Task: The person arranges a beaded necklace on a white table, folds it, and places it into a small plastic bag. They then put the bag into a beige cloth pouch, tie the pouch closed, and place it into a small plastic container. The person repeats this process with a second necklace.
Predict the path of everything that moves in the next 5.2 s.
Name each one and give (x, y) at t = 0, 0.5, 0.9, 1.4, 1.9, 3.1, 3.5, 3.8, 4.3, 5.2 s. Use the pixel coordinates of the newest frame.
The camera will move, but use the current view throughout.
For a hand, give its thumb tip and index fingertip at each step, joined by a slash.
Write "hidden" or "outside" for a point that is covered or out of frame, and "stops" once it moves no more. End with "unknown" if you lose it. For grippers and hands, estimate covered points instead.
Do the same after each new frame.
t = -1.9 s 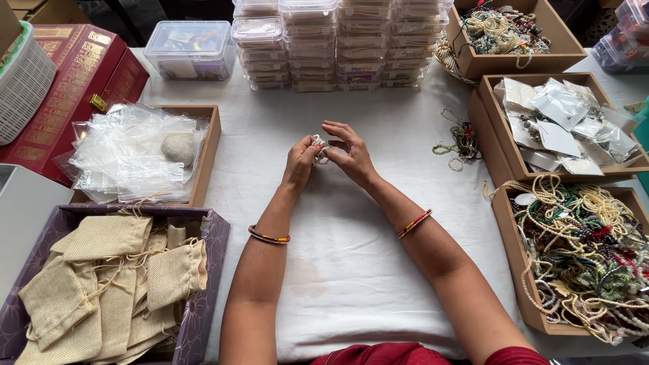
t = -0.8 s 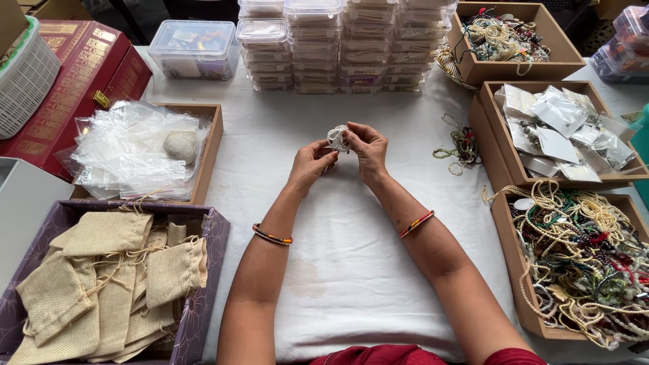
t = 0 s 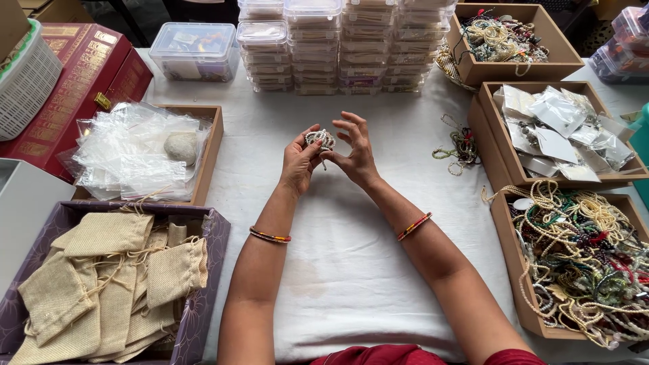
white beaded necklace: (319, 140) (320, 138) (321, 135) (337, 151) (329, 150) (330, 142) (331, 147) (328, 147) (331, 145) (339, 134)
small clear plastic bag: hidden hidden hidden hidden hidden hidden hidden hidden (176, 82) (292, 133)
left hand: (320, 140)/(320, 128) (320, 142)/(321, 123) (319, 138)/(315, 120) (326, 152)/(337, 128) (328, 160)/(329, 126) (333, 141)/(316, 126) (124, 138)/(122, 118) (98, 145)/(88, 131) (175, 73)/(184, 72) (319, 158)/(315, 156)
right hand: (321, 153)/(333, 121) (346, 135)/(328, 140) (332, 143)/(320, 146) (352, 130)/(334, 140) (337, 142)/(333, 136) (339, 136)/(332, 131) (336, 140)/(329, 136) (334, 141)/(327, 137) (338, 138)/(331, 135) (347, 127)/(343, 122)

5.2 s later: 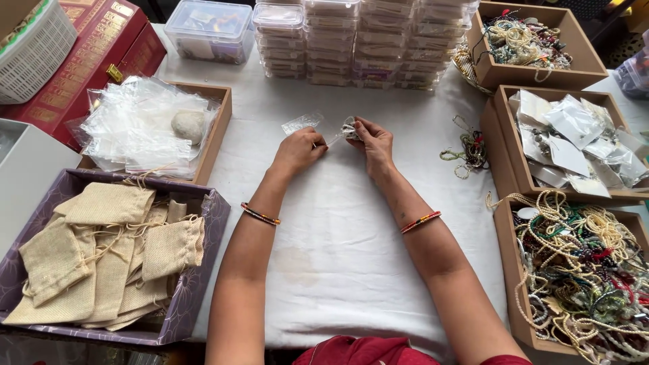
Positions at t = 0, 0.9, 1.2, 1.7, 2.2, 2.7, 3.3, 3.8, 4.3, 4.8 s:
white beaded necklace: (349, 129) (338, 137) (333, 147) (337, 149) (333, 154) (336, 148) (332, 145) (339, 146) (339, 142) (344, 154)
small clear plastic bag: (302, 125) (299, 126) (300, 126) (304, 129) (310, 126) (334, 144) (322, 133) (329, 135) (335, 140) (334, 134)
left hand: (326, 152)/(323, 149) (316, 147)/(325, 141) (320, 151)/(333, 131) (328, 159)/(337, 132) (323, 155)/(339, 137) (323, 150)/(336, 139) (322, 149)/(334, 133) (326, 151)/(335, 144) (317, 132)/(324, 131) (344, 143)/(333, 110)
right hand: (357, 123)/(354, 118) (346, 134)/(342, 126) (338, 138)/(334, 135) (333, 152)/(340, 139) (333, 143)/(346, 128) (329, 152)/(335, 135) (333, 147)/(342, 135) (333, 150)/(349, 140) (338, 152)/(348, 132) (344, 134)/(350, 131)

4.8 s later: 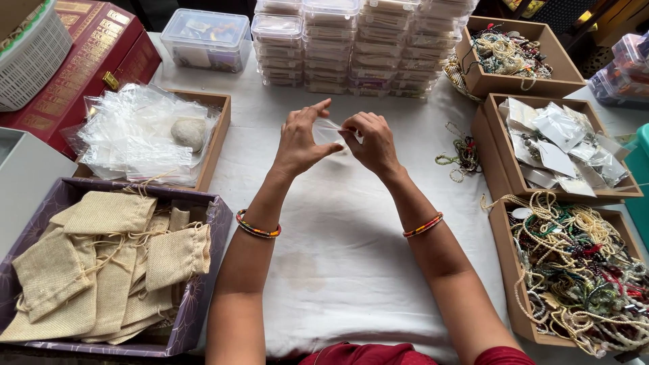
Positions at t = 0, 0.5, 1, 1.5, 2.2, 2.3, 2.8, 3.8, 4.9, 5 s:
white beaded necklace: (338, 153) (342, 164) (335, 161) (336, 160) (333, 153) (343, 150) (343, 128) (351, 146) (377, 130) (375, 132)
small clear plastic bag: (330, 132) (334, 169) (334, 155) (336, 157) (332, 152) (338, 148) (338, 129) (349, 150) (379, 130) (375, 133)
beige cloth drawstring pouch: hidden hidden hidden hidden hidden hidden hidden (106, 238) (305, 126) (305, 125)
left hand: (340, 140)/(329, 108) (340, 183)/(334, 173) (342, 176)/(331, 147) (330, 149)/(326, 145) (338, 156)/(332, 145) (334, 151)/(333, 150) (331, 137)/(334, 143) (115, 241)/(101, 228) (332, 159)/(320, 143) (333, 151)/(321, 135)
right hand: (339, 132)/(345, 130) (347, 145)/(358, 149) (332, 181)/(332, 150) (342, 152)/(351, 139) (342, 153)/(340, 144) (339, 160)/(340, 138) (347, 135)/(342, 134) (351, 150)/(347, 147) (382, 137)/(380, 131) (379, 139)/(383, 129)

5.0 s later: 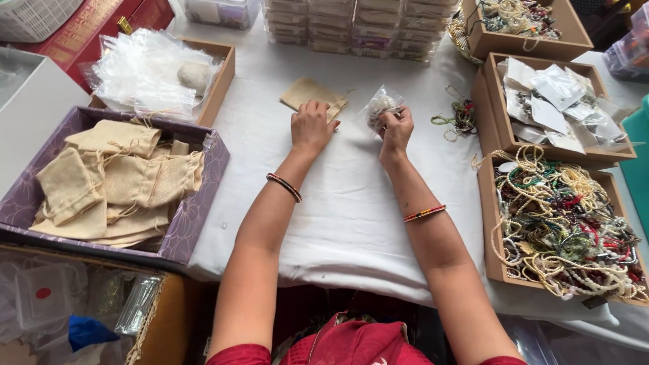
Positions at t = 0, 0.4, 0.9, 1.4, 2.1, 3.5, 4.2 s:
white beaded necklace: (380, 107) (375, 111) (358, 122) (351, 158) (354, 151) hidden hidden
small clear plastic bag: (380, 108) (374, 113) (356, 122) (351, 161) (354, 154) hidden hidden
beige cloth drawstring pouch: (312, 98) (322, 108) (325, 110) (338, 109) (342, 108) (343, 115) (342, 115)
left hand: (339, 126)/(328, 109) (332, 119)/(329, 118) (331, 123)/(337, 116) (344, 140)/(356, 122) (343, 136)/(357, 125) (332, 141)/(334, 120) (322, 137)/(325, 118)
right hand: (385, 114)/(389, 104) (386, 105)/(383, 106) (359, 117)/(358, 105) (351, 136)/(357, 138) (355, 131)/(371, 125) (362, 127)/(358, 107) (371, 141)/(364, 118)

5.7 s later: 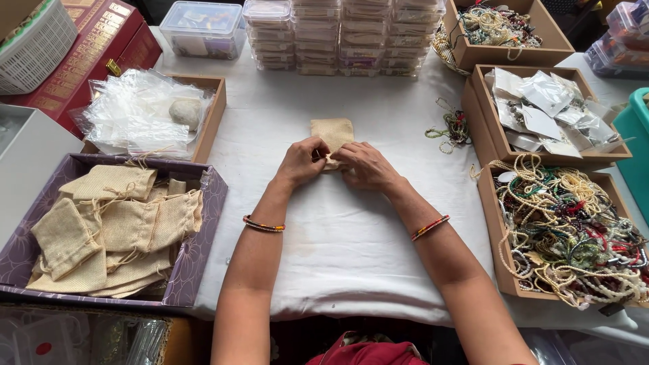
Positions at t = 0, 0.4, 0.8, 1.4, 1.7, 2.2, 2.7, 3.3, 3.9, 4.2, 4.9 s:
beige cloth drawstring pouch: (332, 140) (333, 144) (332, 144) (333, 142) (332, 139) (332, 140) (333, 139) (332, 150) (337, 153) (338, 154) (335, 158)
left hand: (324, 156)/(325, 151) (319, 149)/(330, 132) (316, 167)/(306, 160) (330, 163)/(325, 159) (329, 159)/(336, 153) (322, 163)/(320, 139) (321, 159)/(327, 148) (324, 144)/(322, 135) (336, 156)/(331, 140) (333, 155)/(337, 137) (331, 156)/(318, 145)
right hand: (342, 170)/(335, 160) (348, 173)/(338, 160) (351, 172)/(339, 162) (348, 166)/(339, 159) (343, 161)/(339, 154) (341, 164)/(335, 154) (347, 164)/(332, 141) (335, 167)/(337, 139) (348, 161)/(343, 147) (342, 155)/(341, 147) (343, 154)/(351, 147)

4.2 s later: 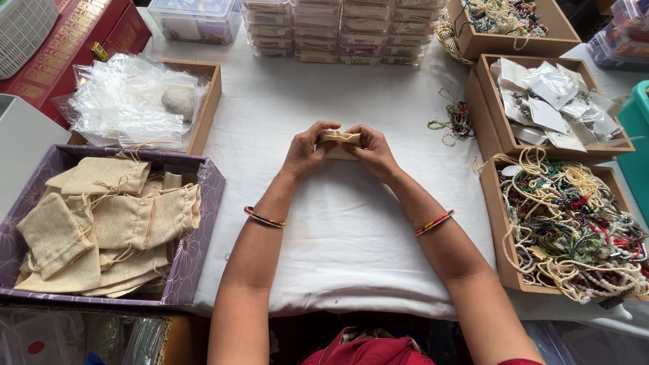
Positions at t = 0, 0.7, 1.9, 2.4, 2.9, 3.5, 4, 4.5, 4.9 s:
left hand: (335, 145)/(339, 127) (332, 146)/(319, 134) (320, 126)/(313, 114) (333, 137)/(328, 140) (332, 139)/(329, 140) (340, 151)/(332, 137) (343, 143)/(340, 133) (337, 141)/(338, 135) (337, 145)/(337, 141)
right hand: (344, 145)/(343, 137) (344, 144)/(353, 137) (343, 144)/(344, 136) (354, 126)/(344, 128) (359, 132)/(356, 128) (344, 143)/(349, 140) (342, 140)/(346, 134) (348, 135)/(345, 137) (341, 147)/(343, 141)

